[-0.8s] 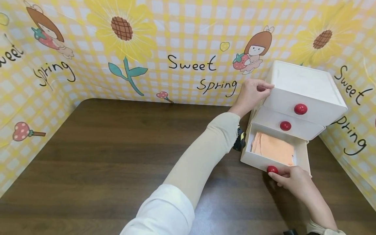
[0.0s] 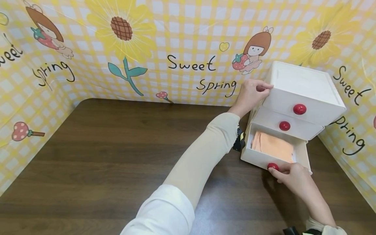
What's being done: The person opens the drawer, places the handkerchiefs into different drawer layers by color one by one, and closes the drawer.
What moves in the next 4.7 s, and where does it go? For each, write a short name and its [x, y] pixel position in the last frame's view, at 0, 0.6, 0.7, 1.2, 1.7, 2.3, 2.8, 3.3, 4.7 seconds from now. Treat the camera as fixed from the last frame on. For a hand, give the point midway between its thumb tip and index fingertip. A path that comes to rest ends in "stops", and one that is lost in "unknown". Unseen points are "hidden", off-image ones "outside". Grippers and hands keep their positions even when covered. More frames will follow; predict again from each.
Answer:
white plastic drawer with red knob: [275, 159] [276, 154] [276, 153] [276, 150] [276, 147] [275, 144] [275, 142] [275, 140] [275, 135]
right hand: [262, 170] [265, 166] [265, 165] [265, 161] [265, 159] [264, 155] [264, 153] [264, 149] [266, 145]

